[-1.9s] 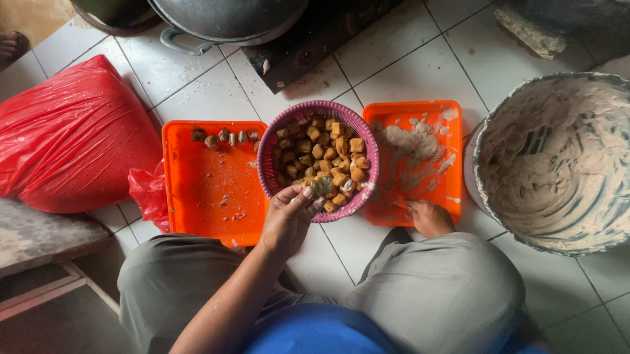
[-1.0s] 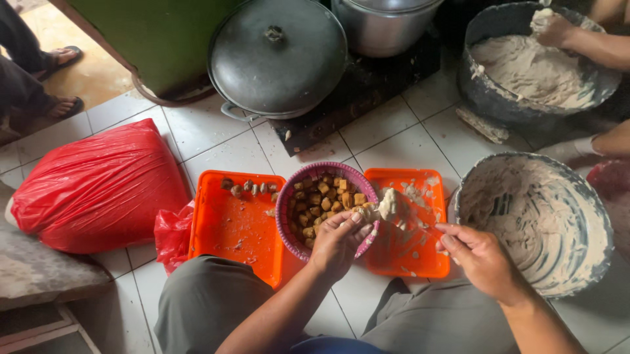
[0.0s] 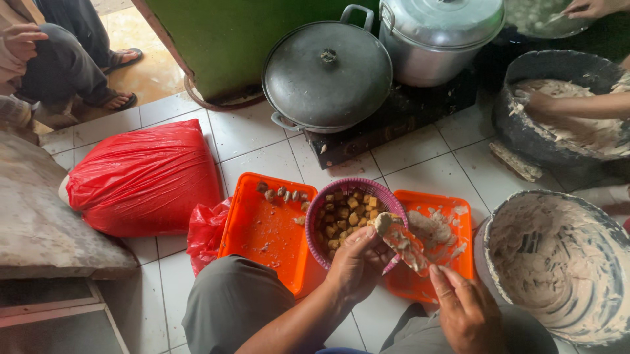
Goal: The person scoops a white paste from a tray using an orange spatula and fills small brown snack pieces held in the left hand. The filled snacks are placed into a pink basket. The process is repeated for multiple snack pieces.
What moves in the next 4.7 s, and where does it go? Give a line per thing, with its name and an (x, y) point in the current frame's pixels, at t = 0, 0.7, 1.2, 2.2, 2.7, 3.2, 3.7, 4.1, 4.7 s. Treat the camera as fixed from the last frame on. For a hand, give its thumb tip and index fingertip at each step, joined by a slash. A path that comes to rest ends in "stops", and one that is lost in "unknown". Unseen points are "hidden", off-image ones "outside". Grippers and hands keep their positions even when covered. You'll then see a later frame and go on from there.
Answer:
orange spatula: (411, 253) (415, 244) (404, 263) (417, 258) (431, 263) (429, 250) (422, 244) (413, 262) (394, 251)
brown fried snack piece: (385, 224) (384, 246) (377, 252) (382, 245) (370, 238) (376, 239) (372, 231) stops
left hand: (371, 229)/(384, 224) (364, 247)/(368, 250) (361, 246)/(374, 246) (364, 249)/(365, 245) (363, 250)/(360, 220) (374, 255)/(363, 214) (374, 245)/(361, 214) (368, 239)/(360, 217) (375, 242)/(371, 220)
right hand: (443, 290)/(435, 268) (440, 264)/(431, 250) (446, 285)/(429, 264) (444, 286)/(436, 263) (453, 294)/(449, 277) (479, 272)/(462, 253) (476, 274)/(452, 246) (435, 293)/(438, 278) (414, 289)/(416, 272)

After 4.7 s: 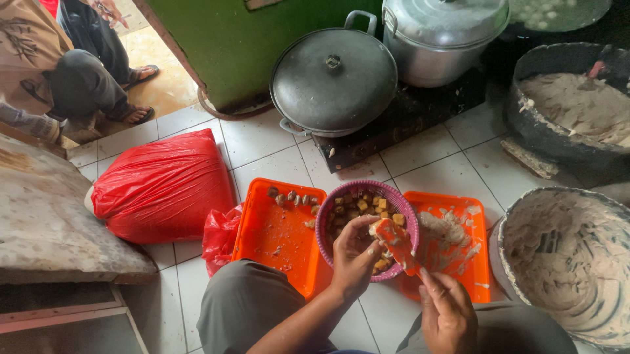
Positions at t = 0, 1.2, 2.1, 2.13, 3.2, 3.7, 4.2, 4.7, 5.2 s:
orange spatula: (402, 251) (472, 198) (489, 198) (490, 197) (451, 208) (464, 216) (475, 210) (536, 192) (462, 238)
brown fried snack piece: (378, 229) (259, 196) stops
brown fried snack piece: hidden hidden (365, 221) (366, 219) (405, 235) (412, 239) (410, 244) (382, 240) (365, 244)
left hand: (383, 242)/(378, 220) (258, 189)/(249, 186) (371, 229)/(372, 209) (371, 228)/(371, 209) (403, 250)/(412, 234) (412, 250)/(409, 242) (405, 250)/(408, 250) (372, 240)/(375, 241) (356, 246)/(359, 246)
right hand: (423, 289)/(425, 271) (497, 237)/(499, 227) (505, 243)/(502, 229) (505, 244)/(501, 229) (414, 240)/(425, 251) (424, 240)/(444, 252) (425, 243)/(446, 253) (514, 228)/(504, 224) (455, 256)/(455, 251)

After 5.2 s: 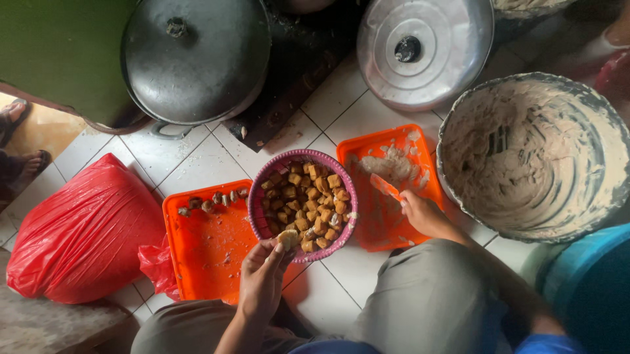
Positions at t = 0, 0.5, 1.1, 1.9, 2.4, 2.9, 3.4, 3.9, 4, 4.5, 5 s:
orange spatula: (390, 190) (363, 150) (374, 209) (400, 227) (408, 240) (399, 272) stops
brown fried snack piece: (287, 239) (299, 233) (291, 232) (188, 227) (127, 301) (220, 267) (277, 214) (289, 211) (287, 217) (246, 253) (269, 223)
left hand: (277, 245)/(281, 244) (290, 238)/(294, 238) (284, 241)/(285, 241) (178, 239)/(180, 236) (115, 318)/(119, 312) (202, 282)/(207, 275) (273, 219)/(275, 220) (292, 204)/(293, 207) (290, 207)/(291, 210) (241, 253)/(246, 250) (260, 228)/(263, 229)
right hand: (399, 200)/(398, 194) (378, 160)/(365, 153) (386, 217)/(381, 216) (405, 234)/(399, 233) (392, 229)/(387, 227) (434, 261)/(423, 252) (431, 231)/(430, 211) (375, 244)/(384, 227) (373, 251)/(377, 240) (387, 243)/(390, 230) (391, 246)/(396, 245)

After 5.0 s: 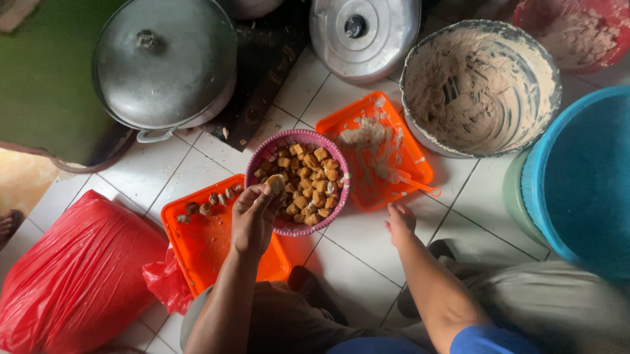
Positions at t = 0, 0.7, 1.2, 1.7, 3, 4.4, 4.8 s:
orange spatula: (404, 178) (404, 178) (404, 178) (404, 178) (373, 197) (372, 183) (418, 178)
brown fried snack piece: (275, 184) (304, 171) (271, 164) (303, 205) (310, 177) (358, 168) (363, 176)
orange tray with white paste: (373, 150) (381, 160) stops
left hand: (267, 190)/(269, 191) (295, 175)/(298, 176) (262, 166)/(264, 167) (297, 196)/(299, 198) (303, 181)/(305, 183) (351, 174)/(353, 177) (350, 180)/(352, 182)
right hand: (388, 193)/(392, 192) (383, 195)/(383, 187) (346, 198)/(350, 213) (328, 203)/(330, 198) (382, 200)/(378, 196) (419, 207)/(406, 186) (456, 203)/(450, 189)

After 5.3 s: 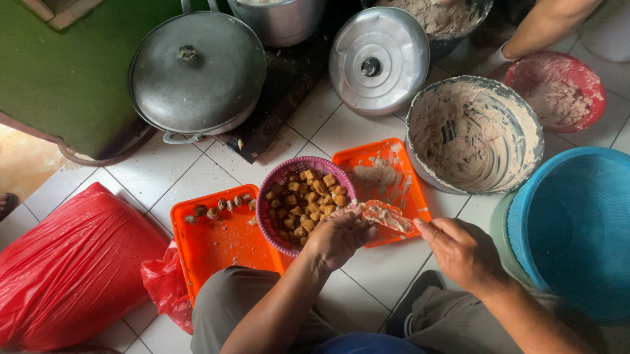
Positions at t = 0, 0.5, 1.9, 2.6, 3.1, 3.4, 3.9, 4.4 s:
orange spatula: (396, 219) (422, 220) (412, 225) (385, 188) (375, 214) (384, 224) (394, 215) (373, 221)
brown fried snack piece: (356, 211) (365, 202) (354, 207) (321, 208) (340, 205) (341, 210) (352, 210) (347, 211)
left hand: (355, 210)/(359, 212) (356, 208)/(356, 204) (351, 218)/(351, 202) (322, 213)/(319, 201) (339, 211)/(336, 200) (343, 217)/(338, 209) (352, 218)/(351, 208) (345, 213)/(344, 205)
right hand: (425, 240)/(418, 221) (446, 247)/(443, 230) (451, 253)/(442, 233) (394, 194)/(390, 187) (377, 213)/(373, 210) (393, 225)/(383, 225) (423, 234)/(418, 222) (418, 242)/(401, 226)

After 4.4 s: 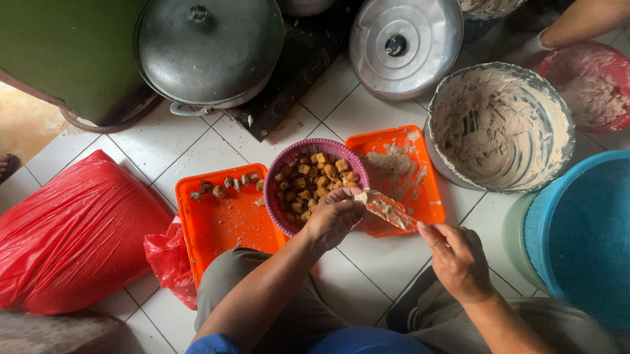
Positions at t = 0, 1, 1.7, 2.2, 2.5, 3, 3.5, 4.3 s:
orange spatula: (392, 213) (423, 208) (425, 224) (436, 217) (436, 216) (421, 222) (413, 220) (513, 196)
brown fried snack piece: (362, 200) (374, 209) (392, 222) (388, 204) (383, 186) (388, 189) (386, 194) (246, 159)
left hand: (360, 202)/(360, 193) (368, 216)/(367, 183) (388, 221)/(393, 197) (382, 207)/(384, 176) (387, 191)/(371, 158) (392, 202)/(370, 172) (392, 205)/(373, 172) (254, 162)/(240, 137)
right hand: (437, 238)/(420, 221) (450, 239)/(441, 226) (463, 245)/(453, 232) (477, 238)/(468, 223) (458, 255)/(450, 236) (428, 269)/(429, 244) (438, 271)/(439, 244) (522, 235)/(528, 215)

